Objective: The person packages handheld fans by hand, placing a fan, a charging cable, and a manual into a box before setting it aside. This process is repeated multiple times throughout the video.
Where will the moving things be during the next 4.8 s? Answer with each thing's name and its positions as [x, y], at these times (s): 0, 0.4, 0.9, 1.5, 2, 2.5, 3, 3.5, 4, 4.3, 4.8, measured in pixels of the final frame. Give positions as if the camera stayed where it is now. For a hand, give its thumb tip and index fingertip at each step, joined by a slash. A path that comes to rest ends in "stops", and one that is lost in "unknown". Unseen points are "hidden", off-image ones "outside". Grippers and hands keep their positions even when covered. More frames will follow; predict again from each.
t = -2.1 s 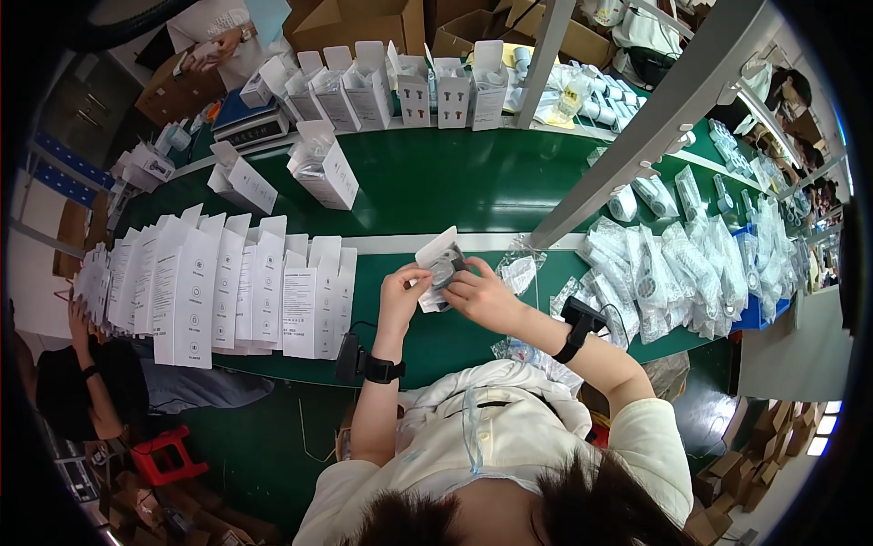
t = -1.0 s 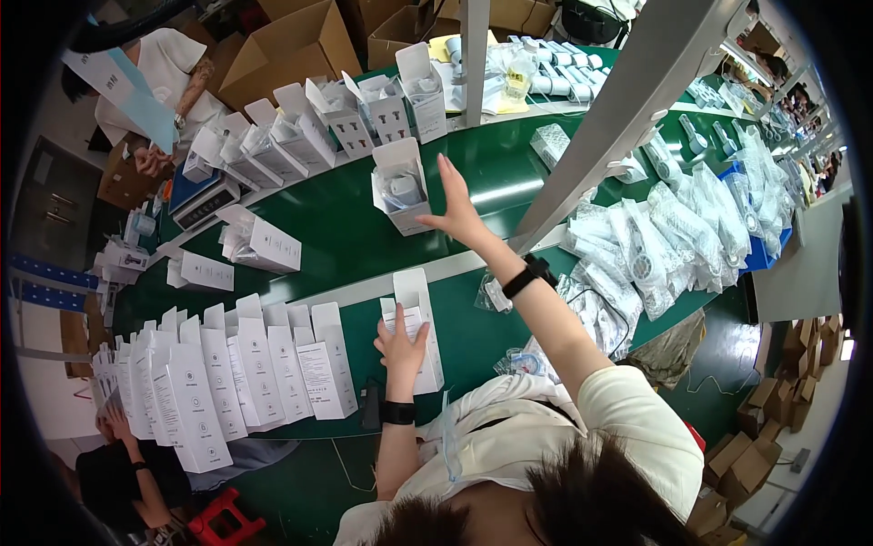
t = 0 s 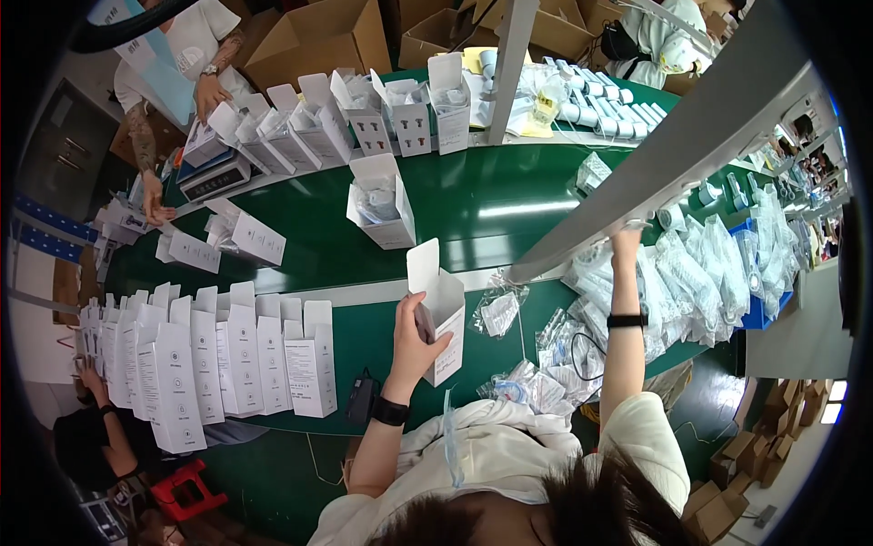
white fan box: [436, 314] [458, 324] [428, 321] [414, 325] [412, 320] [444, 188] [410, 197] stops
white fan box: [311, 363] [311, 363] [311, 363] [311, 363] [318, 345] [421, 364] [408, 312] [435, 323] [472, 331] [465, 345] [426, 320]
bubble-wrapped handheld fan: [628, 225] [534, 324] [432, 337] [416, 345] [419, 330] [449, 192] [416, 195] [416, 195] [416, 195] [416, 195] hidden
bubble-wrapped handheld fan: hidden hidden hidden [571, 183] [571, 183] [571, 183] [571, 183] [569, 190] [545, 337] [510, 331] [431, 319]
bagged charging cable and manual: [499, 308] [497, 311] [494, 314] [425, 326] hidden hidden hidden hidden hidden hidden hidden
left hand: [450, 337]/[426, 293] [472, 348]/[443, 323] [440, 340]/[408, 326] [408, 323]/[402, 319] [328, 358]/[299, 330] [427, 363]/[402, 331] [427, 335]/[400, 306] [441, 334]/[423, 294] [476, 354]/[463, 307] [482, 358]/[453, 319] [445, 346]/[401, 322]
right hand: [612, 216]/[639, 197] [535, 285]/[561, 268] [494, 301]/[499, 278] [449, 342]/[440, 337] [428, 339]/[424, 285] [432, 221]/[464, 172] [592, 223]/[600, 205] [566, 197]/[578, 165] [590, 294]/[574, 282] [509, 299]/[529, 277] [519, 380]/[516, 359]

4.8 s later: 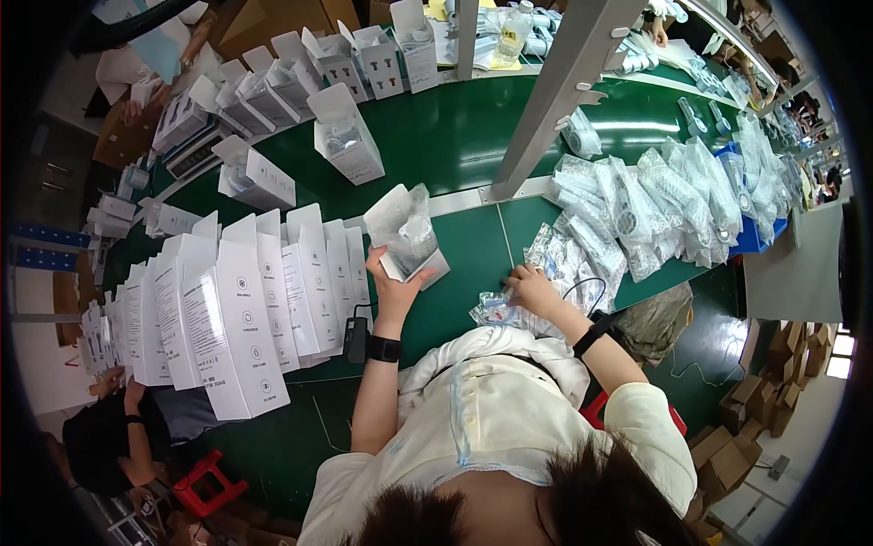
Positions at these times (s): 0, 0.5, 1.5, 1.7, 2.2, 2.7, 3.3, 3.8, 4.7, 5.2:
white fan box: [406, 242] [418, 250] [420, 260] [423, 256] [418, 255] [416, 259] [414, 261] [397, 244] [349, 120] [349, 120]
white fan box: [311, 284] [311, 284] [311, 284] [311, 284] [311, 284] [311, 284] [311, 284] [304, 267] [419, 227] [425, 267]
bubble-wrapped handheld fan: [409, 235] [420, 242] [428, 261] [427, 258] [421, 257] [420, 261] [413, 258] [403, 245] [362, 121] [362, 121]
bubble-wrapped handheld fan: hidden hidden [513, 113] [513, 113] [513, 113] [513, 113] [513, 113] [513, 113] [471, 119] [455, 126]
bagged charging cable and manual: [499, 306] [481, 256] [472, 256] [482, 257] [460, 246] [458, 260] [414, 278] [416, 266] hidden hidden
left hand: [430, 268]/[383, 247] [426, 270]/[418, 247] [397, 276]/[375, 254] [420, 273]/[424, 255] [415, 273]/[413, 255] [392, 275]/[380, 252] [400, 261]/[399, 258] [324, 293]/[310, 275] [428, 295]/[381, 246] [425, 251]/[388, 222]
right hand: [512, 303]/[505, 282] [497, 251]/[494, 244] [468, 262]/[453, 249] [485, 260]/[473, 239] [467, 256]/[459, 229] [466, 255]/[449, 238] [436, 295]/[419, 280] [426, 284]/[416, 245] [468, 132]/[473, 102] [461, 152]/[471, 109]

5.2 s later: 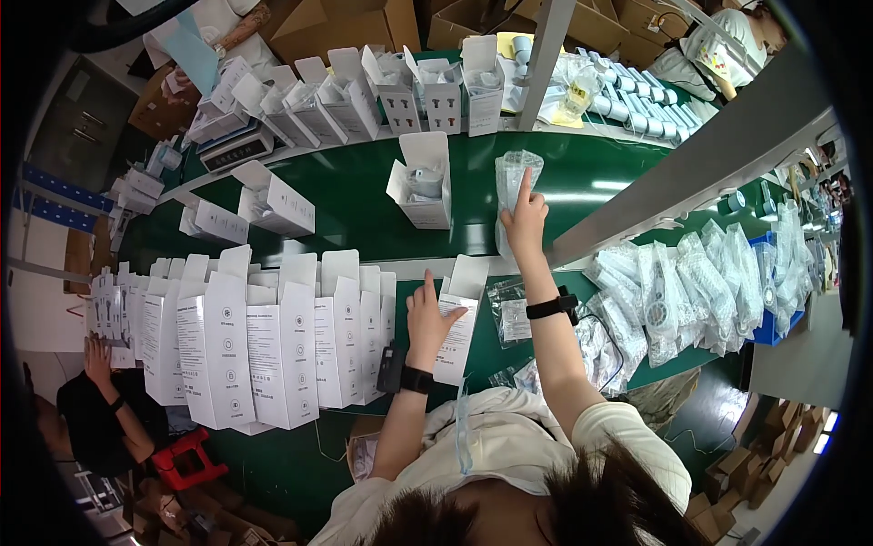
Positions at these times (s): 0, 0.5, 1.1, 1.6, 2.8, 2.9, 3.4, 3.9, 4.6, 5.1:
white fan box: [454, 322] [458, 325] [457, 328] [442, 321] [416, 331] [412, 331] [423, 339] [539, 190] [519, 226] [519, 226]
white fan box: [282, 347] [282, 347] [282, 347] [282, 347] [282, 347] [282, 347] [282, 333] [447, 308] [459, 316] [491, 344]
bubble-wrapped handheld fan: [516, 198] [515, 288] [494, 334] [448, 335] [422, 327] [420, 325] [428, 327] [513, 178] [476, 190] [476, 190]
bubble-wrapped handheld fan: hidden hidden hidden [660, 307] [660, 307] [660, 307] [660, 307] [660, 307] [654, 301] [565, 295]
bagged charging cable and manual: [510, 314] [510, 314] [508, 308] [508, 305] [424, 321] [421, 320] hidden hidden hidden hidden
left hand: [458, 307]/[427, 273] [470, 327]/[445, 288] [478, 324]/[433, 310] [451, 322]/[421, 310] [408, 313]/[402, 312] [406, 314]/[400, 313] [294, 358]/[251, 332] [435, 359]/[437, 308] [465, 304]/[446, 279] [497, 344]/[480, 298]
right hand: [511, 214]/[530, 173] [526, 272]/[513, 248] [480, 296]/[513, 250] [513, 319]/[512, 295] [424, 348]/[419, 336] [426, 349]/[423, 335] [440, 343]/[429, 280] [480, 212]/[519, 164] [649, 278]/[667, 250] [586, 273]/[604, 254]

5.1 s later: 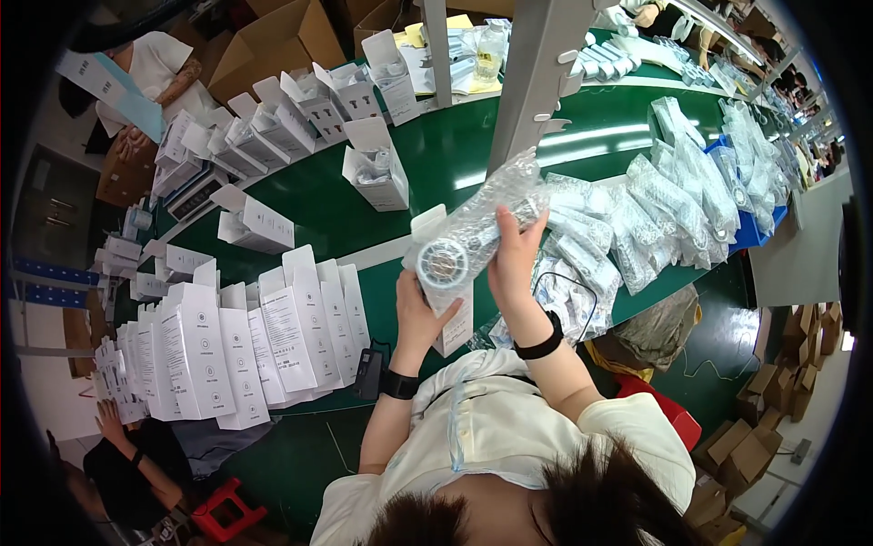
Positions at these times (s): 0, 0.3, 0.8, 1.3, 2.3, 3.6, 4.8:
white fan box: [447, 307] [423, 288] [426, 277] [436, 295] [409, 258] [380, 151] [380, 151]
white fan box: [297, 325] [297, 325] [297, 325] [297, 325] [297, 325] [297, 325] [412, 271]
bubble-wrapped handheld fan: [477, 229] [422, 241] [434, 235] [499, 181] [414, 257] [381, 144] [381, 144]
bagged charging cable and manual: hidden hidden hidden [527, 287] [537, 285] [418, 278] hidden
left hand: [452, 306]/[419, 264] [441, 301]/[409, 284] [453, 290]/[415, 273] [453, 304]/[406, 279] [420, 289]/[400, 268] [311, 340]/[268, 315] [413, 283]/[378, 259]
right hand: [502, 207]/[524, 187] [448, 237]/[461, 202] [456, 243]/[473, 211] [531, 189]/[554, 156] [543, 270]/[534, 258] [427, 289]/[417, 241] [558, 222]/[541, 192]

